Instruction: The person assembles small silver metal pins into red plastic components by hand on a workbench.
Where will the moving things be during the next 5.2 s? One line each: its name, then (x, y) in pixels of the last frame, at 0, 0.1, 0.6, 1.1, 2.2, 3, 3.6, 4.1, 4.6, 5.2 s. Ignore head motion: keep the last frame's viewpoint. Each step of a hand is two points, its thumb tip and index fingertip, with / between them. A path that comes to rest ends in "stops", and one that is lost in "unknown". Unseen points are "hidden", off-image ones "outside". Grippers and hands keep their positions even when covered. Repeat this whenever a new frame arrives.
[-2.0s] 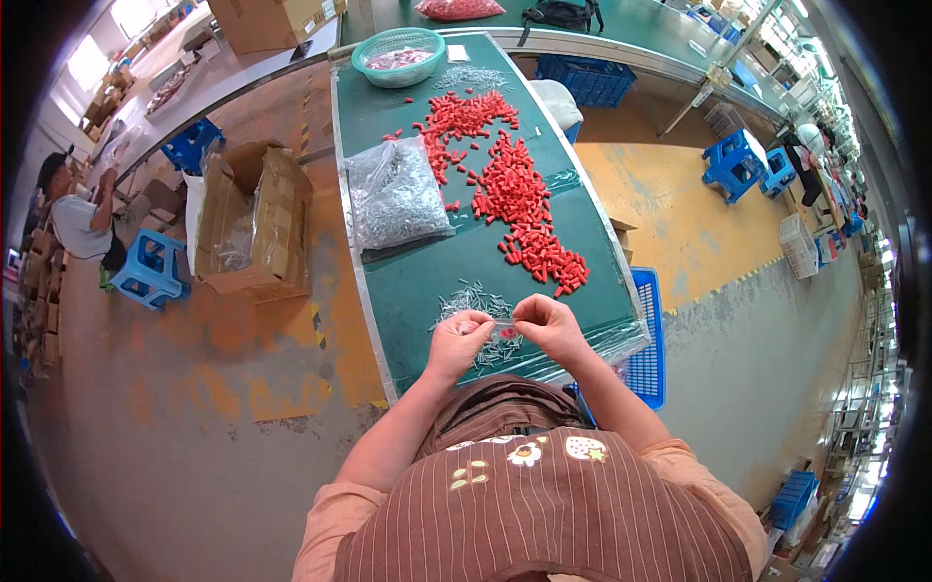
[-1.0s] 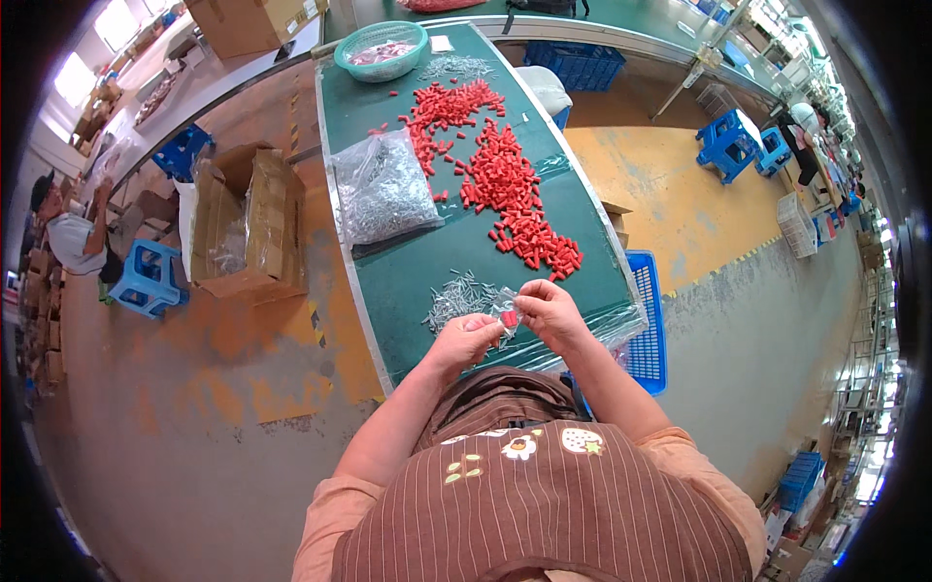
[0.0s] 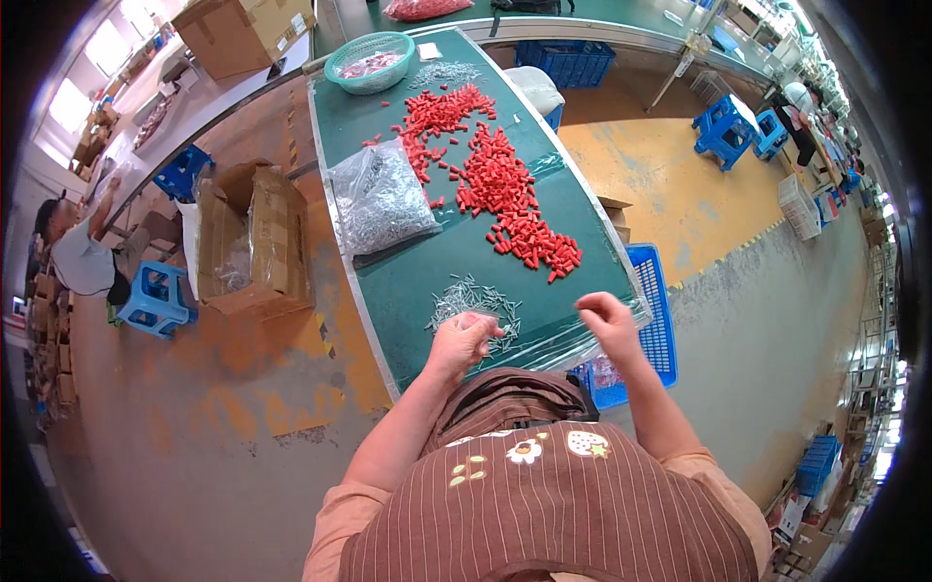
small clear zip bag: hidden hidden hidden (496, 358) (505, 345) (482, 343) (457, 330) (461, 350) (460, 343) (468, 336)
stack of small empty zip bags: (470, 322) (468, 323) (450, 333) (470, 353) (489, 348) (457, 349) (435, 337) (434, 353) (432, 344) (442, 338)
left hand: (492, 320)/(492, 326) (494, 323)/(492, 330) (478, 337)/(477, 333) (491, 363)/(489, 363) (505, 348)/(496, 348) (479, 345)/(474, 349) (450, 332)/(452, 334) (446, 355)/(440, 356) (445, 345)/(445, 346) (452, 336)/(449, 338)
right hand: (585, 314)/(581, 306) (551, 317)/(548, 308) (509, 329)/(512, 328) (510, 366)/(513, 364) (511, 345)/(514, 345) (489, 335)/(497, 334) (496, 324)/(498, 313) (477, 316)/(473, 309) (493, 312)/(490, 304) (503, 306)/(502, 301)

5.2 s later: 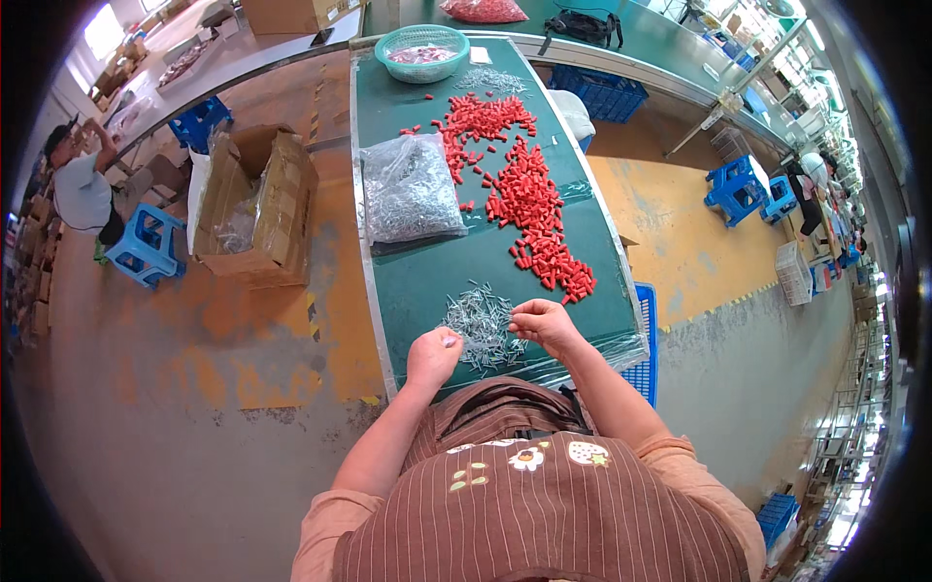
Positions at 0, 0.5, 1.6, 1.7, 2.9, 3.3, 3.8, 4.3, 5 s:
small clear zip bag: (475, 343) (486, 338) (455, 320) (454, 322) (483, 328) (487, 333) (498, 338) (495, 330) (499, 318)
stack of small empty zip bags: (449, 342) (474, 334) (421, 316) (422, 316) (463, 327) (464, 326) (469, 331) (460, 325) (461, 320)
left hand: (459, 341)/(455, 343) (477, 332)/(474, 334) (444, 323)/(440, 326) (442, 324)/(439, 328) (476, 330)/(471, 331) (480, 331)/(474, 333) (493, 336)/(493, 338) (494, 327)/(493, 329) (489, 319)/(490, 319)
right hand: (516, 320)/(514, 316) (499, 338)/(498, 336) (538, 276)/(537, 263) (541, 276)/(541, 271) (495, 328)/(490, 318) (499, 337)/(495, 328) (510, 339)/(509, 333) (509, 333)/(509, 327) (509, 318)/(508, 306)

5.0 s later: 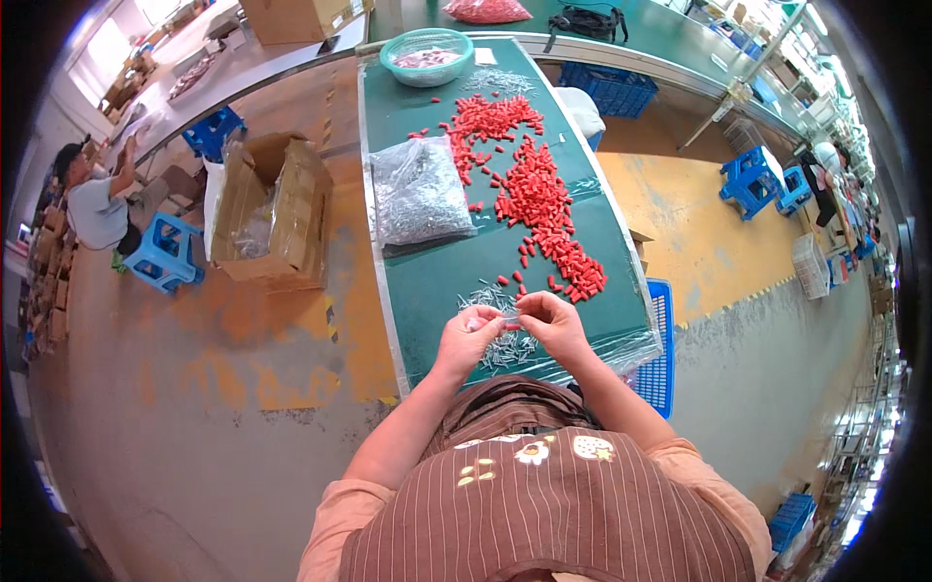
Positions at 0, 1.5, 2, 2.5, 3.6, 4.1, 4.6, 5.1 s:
small clear zip bag: (511, 320) (539, 329) (691, 340) hidden hidden hidden hidden hidden
stack of small empty zip bags: (473, 323) (495, 337) (501, 351) (500, 332) (485, 335) (482, 330) (493, 340) (490, 342)
left hand: (501, 322)/(502, 321) (524, 337)/(526, 349) (516, 342)/(519, 322) (525, 333)/(525, 340) (512, 341)/(509, 343) stops
right hand: (521, 320)/(520, 308) (554, 317)/(557, 309) (702, 337)/(704, 331) (565, 331)/(563, 321) (528, 338)/(526, 327) (532, 325)/(535, 312) (522, 342)/(523, 339) (523, 345)/(529, 345)

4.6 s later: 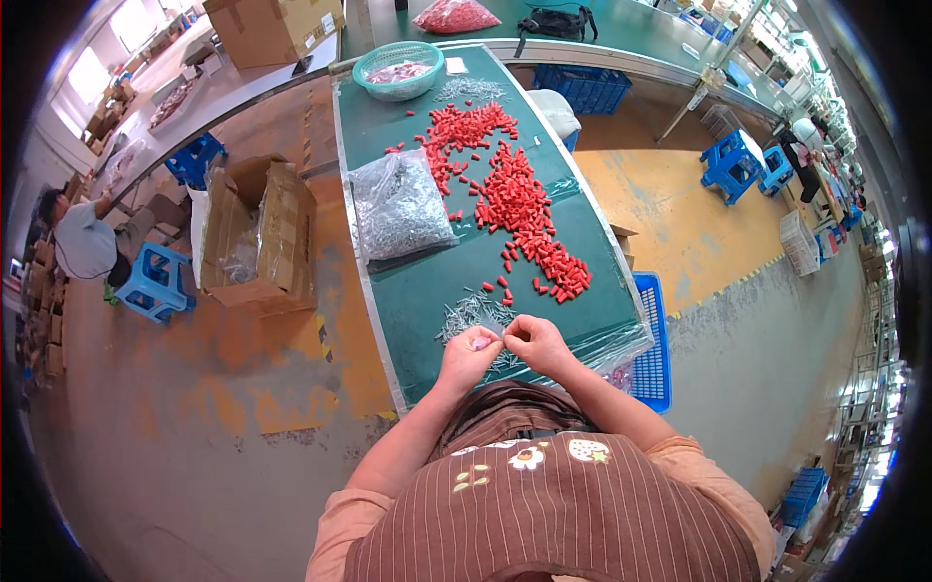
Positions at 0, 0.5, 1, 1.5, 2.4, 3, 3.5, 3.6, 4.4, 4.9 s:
small clear zip bag: (502, 342) (501, 342) (476, 326) (457, 343) (459, 342) (453, 335) (477, 329) (479, 331) (480, 328) (484, 341)
stack of small empty zip bags: (479, 342) (476, 345) (449, 341) (430, 352) (428, 350) (430, 343) (463, 325) (465, 328) (451, 323) (464, 337)
left hand: (502, 345)/(497, 347) (495, 341)/(494, 344) (466, 338)/(467, 342) (449, 347)/(448, 351) (446, 347)/(448, 349) (439, 339)/(439, 343) (464, 324)/(462, 326) (469, 326)/(467, 329) (464, 330)/(463, 336) (468, 337)/(464, 340)
right hand: (508, 342)/(510, 339) (509, 345)/(516, 345) (511, 317)/(513, 298) (501, 294)/(505, 290) (494, 303)/(495, 300) (501, 308)/(505, 309) (488, 330)/(489, 329) (490, 331)/(490, 328) (552, 313)/(550, 300) (544, 305)/(547, 282)

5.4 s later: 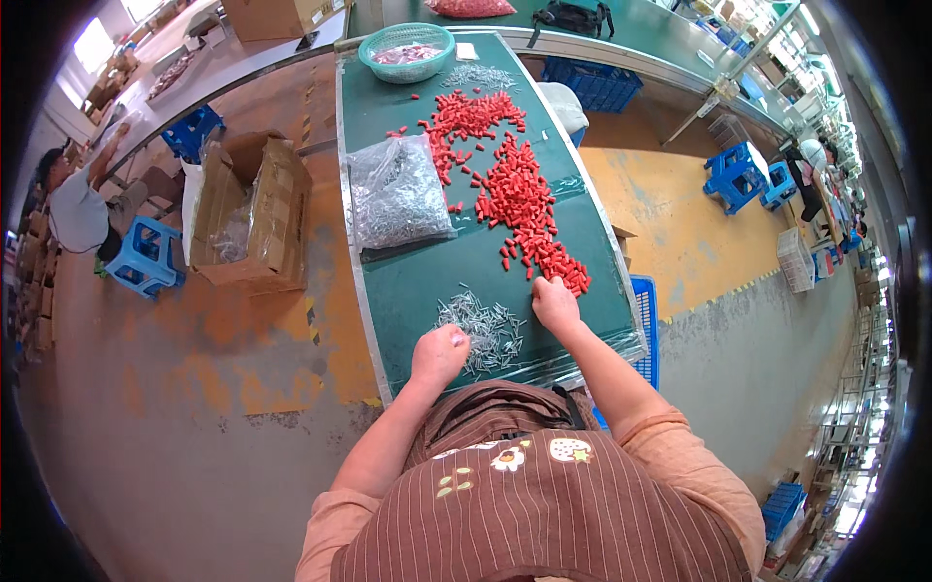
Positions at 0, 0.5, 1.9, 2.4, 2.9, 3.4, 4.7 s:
small clear zip bag: (478, 342) (476, 334) (494, 349) (505, 344) (508, 353) hidden hidden
stack of small empty zip bags: (459, 338) (456, 333) (470, 340) (470, 334) (478, 341) (429, 334) (416, 354)
left hand: (467, 341)/(460, 340) (465, 335)/(459, 337) (490, 344)/(488, 344) (496, 339)/(496, 338) (506, 347)/(505, 347) (450, 333)/(449, 336) (437, 351)/(436, 354)
right hand: (541, 297)/(540, 292) (529, 314)/(529, 304) (502, 347)/(504, 342) (520, 336)/(518, 323) (512, 348)/(512, 336) (644, 327)/(643, 317) (504, 230)/(504, 223)

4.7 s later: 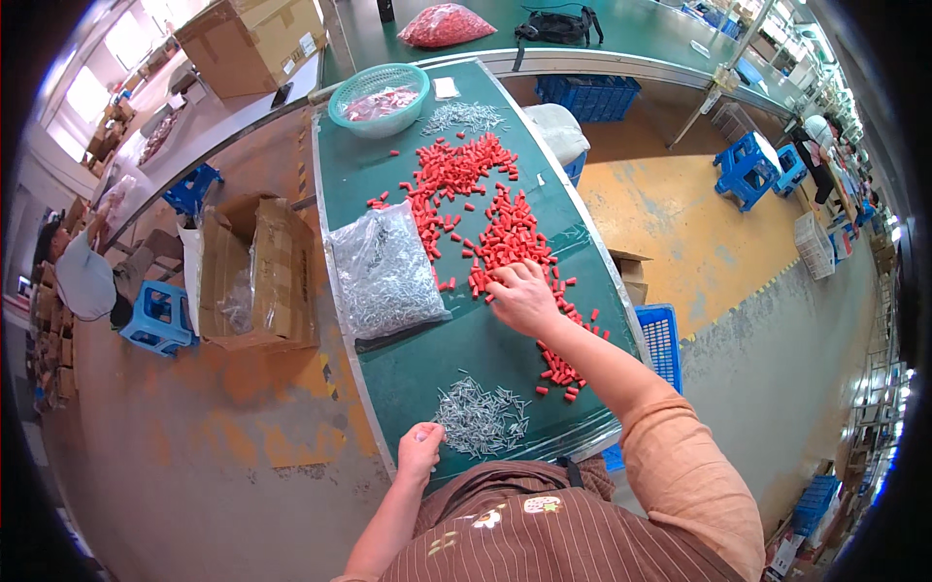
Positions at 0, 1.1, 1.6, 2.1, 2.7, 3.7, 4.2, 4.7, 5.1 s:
small clear zip bag: hidden hidden hidden (486, 422) (488, 432) (495, 423) (469, 434) (474, 424) (458, 420)
stack of small empty zip bags: (422, 434) (425, 456) (446, 423) (449, 433) (464, 428) (474, 422) (452, 432) (450, 425) (433, 426)
left hand: (443, 429)/(442, 432) (423, 425)/(427, 422) (464, 423)/(467, 416) (478, 432)/(477, 438) (484, 433)/(485, 431) (493, 428)/(487, 431) (468, 432)/(465, 432) (462, 424)/(462, 425) (447, 424)/(446, 425)
right hand: (500, 302)/(500, 294) (533, 377)/(530, 365) (498, 417)/(495, 399) (503, 408)/(507, 406) (495, 430)/(496, 427) (501, 421)/(506, 419) (473, 442)/(478, 437) (499, 407)/(502, 395) (500, 403)/(501, 399)

